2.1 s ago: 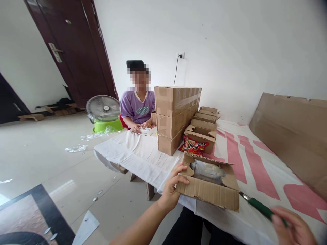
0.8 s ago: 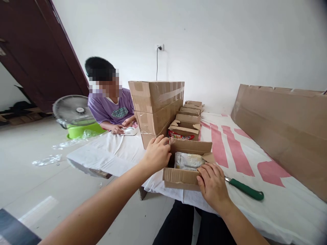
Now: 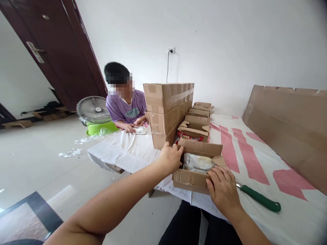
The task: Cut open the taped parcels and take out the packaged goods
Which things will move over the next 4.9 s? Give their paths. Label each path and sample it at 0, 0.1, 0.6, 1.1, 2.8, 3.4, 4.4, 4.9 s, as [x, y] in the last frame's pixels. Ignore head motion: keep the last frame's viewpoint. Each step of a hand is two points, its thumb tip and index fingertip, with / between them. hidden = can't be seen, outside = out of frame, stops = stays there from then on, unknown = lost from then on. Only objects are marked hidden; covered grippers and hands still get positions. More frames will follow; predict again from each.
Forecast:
small cardboard box with notched flaps: [198, 167] [197, 167] [201, 172] [201, 173] [204, 173] [202, 171] [202, 168] [200, 167]
white and yellow plastic packets: [198, 163] [198, 163] [198, 163] [201, 163] [260, 214] [223, 202] [215, 202] [215, 203]
left hand: [183, 164]/[181, 149] [184, 163]/[184, 147] [187, 164]/[189, 150] [186, 164]/[190, 150] [186, 164]/[190, 150] [186, 163]/[190, 150] [177, 170]/[177, 171] unknown
right hand: [209, 178]/[207, 173] [209, 178]/[206, 173] [223, 172]/[225, 169] [216, 166]/[216, 163] [276, 210]/[262, 208] [235, 204]/[234, 203] [224, 201]/[225, 189] [223, 200]/[226, 191]

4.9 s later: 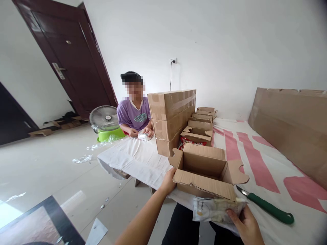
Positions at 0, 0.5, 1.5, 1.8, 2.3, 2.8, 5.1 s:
small cardboard box with notched flaps: [204, 172] [203, 171] [203, 170] [202, 170] [202, 170] [202, 168] [194, 145]
white and yellow plastic packets: [218, 210] [216, 209] [214, 206] [214, 206] [214, 206] [214, 204] [200, 171]
right hand: [228, 208]/[231, 198] [228, 207]/[231, 200] [228, 201]/[230, 191] [227, 201]/[229, 191] [227, 201]/[229, 192] [225, 199]/[229, 190] [208, 169]/[208, 163]

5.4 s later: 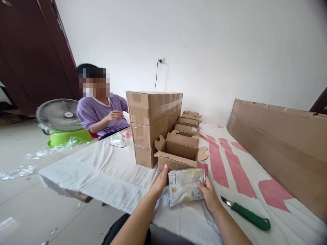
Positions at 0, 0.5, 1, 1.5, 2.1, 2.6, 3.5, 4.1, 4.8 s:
white and yellow plastic packets: [186, 186] [193, 175] [182, 158] [177, 148] [178, 163] [177, 167] [175, 165] [172, 165] [172, 166]
left hand: [167, 164]/[177, 172] [181, 180]/[179, 173] [171, 164]/[170, 160] [166, 157]/[163, 155] [166, 170]/[163, 165] [165, 175]/[163, 167] [172, 173]/[167, 169] [171, 171]/[170, 173] [180, 178]/[181, 179]
right hand: [198, 179]/[198, 173] [202, 178]/[204, 169] [194, 181]/[199, 167] [189, 157]/[191, 154] [185, 168]/[189, 171] [183, 172]/[193, 173] [183, 175]/[188, 170] [180, 177]/[186, 171] [183, 178]/[185, 175]

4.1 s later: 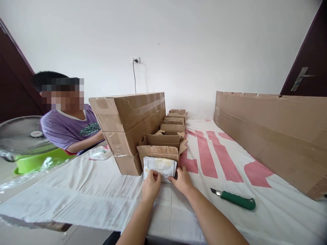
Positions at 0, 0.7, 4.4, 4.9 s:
left hand: [159, 174]/[157, 176] [168, 179]/[170, 180] [144, 170]/[147, 170] [135, 175]/[150, 167]
right hand: [170, 178]/[175, 171] [172, 178]/[174, 174] [195, 215]/[198, 190] [196, 217]/[197, 194]

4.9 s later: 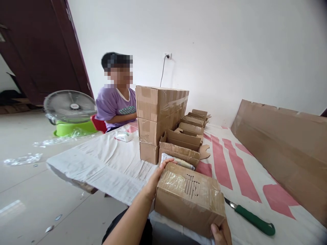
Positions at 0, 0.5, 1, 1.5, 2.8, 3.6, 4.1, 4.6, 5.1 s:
green-handled utility knife: [250, 217] [250, 217] [250, 217] [250, 217] [250, 217] [250, 217] [250, 217] [250, 217] [242, 195]
left hand: [163, 163]/[173, 160] [166, 182]/[175, 161] [168, 181]/[176, 161] [168, 178]/[175, 160] [169, 174]/[175, 160] [167, 165]/[173, 161] [165, 165]/[168, 160] [169, 173]/[166, 171] [169, 173]/[168, 172]
right hand: [212, 222]/[214, 199] [215, 223]/[219, 200] [217, 223]/[218, 199] [218, 223]/[217, 201] [217, 223]/[218, 200] [217, 222]/[218, 200] [217, 222]/[217, 201] [231, 210]/[227, 195] [243, 196]/[240, 193]

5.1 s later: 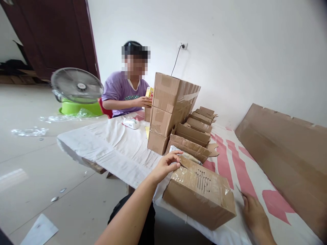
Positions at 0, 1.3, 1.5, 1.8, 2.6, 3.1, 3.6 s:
green-handled utility knife: [243, 195] [221, 185] [227, 188] [230, 186] [219, 181] [231, 186] [240, 207]
right hand: [245, 196]/[241, 193] [246, 191]/[229, 191] [255, 194]/[232, 189] [255, 190]/[235, 185] [238, 183]/[224, 182] [249, 187]/[233, 184] [243, 206]/[236, 203]

